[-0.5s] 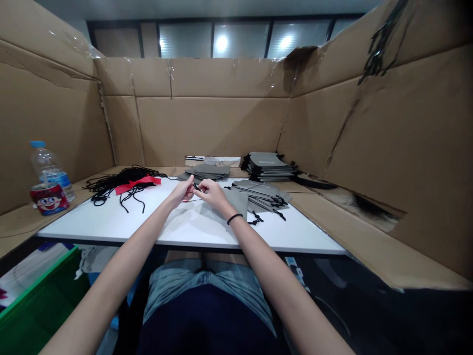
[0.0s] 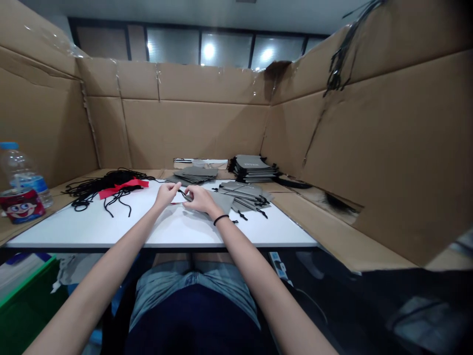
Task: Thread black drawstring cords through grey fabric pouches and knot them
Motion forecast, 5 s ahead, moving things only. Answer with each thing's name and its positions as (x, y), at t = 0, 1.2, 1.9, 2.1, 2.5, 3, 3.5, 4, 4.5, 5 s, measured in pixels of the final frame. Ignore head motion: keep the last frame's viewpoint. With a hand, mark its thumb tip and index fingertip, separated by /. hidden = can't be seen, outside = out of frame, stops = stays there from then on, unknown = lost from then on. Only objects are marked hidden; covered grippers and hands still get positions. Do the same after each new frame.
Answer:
grey fabric drawstring pouch: (216, 202) (227, 150) (246, 192) stops
long thin threading needle: (183, 203) (193, 198) (194, 190) (193, 190) (194, 191) (188, 194) (187, 196) (183, 200) stops
left hand: (182, 183)/(175, 195) (189, 203)/(194, 204) (183, 196)/(188, 189) (184, 197)/(188, 189) (186, 197)/(194, 193) (185, 198)/(187, 200) (185, 197)/(187, 202) (178, 190)/(182, 191) unknown
right hand: (185, 203)/(186, 197) (228, 169)/(227, 178) (239, 185)/(239, 186) (238, 186)/(238, 185) (221, 180)/(220, 182) (214, 187)/(213, 189) (207, 190)/(205, 193) stops

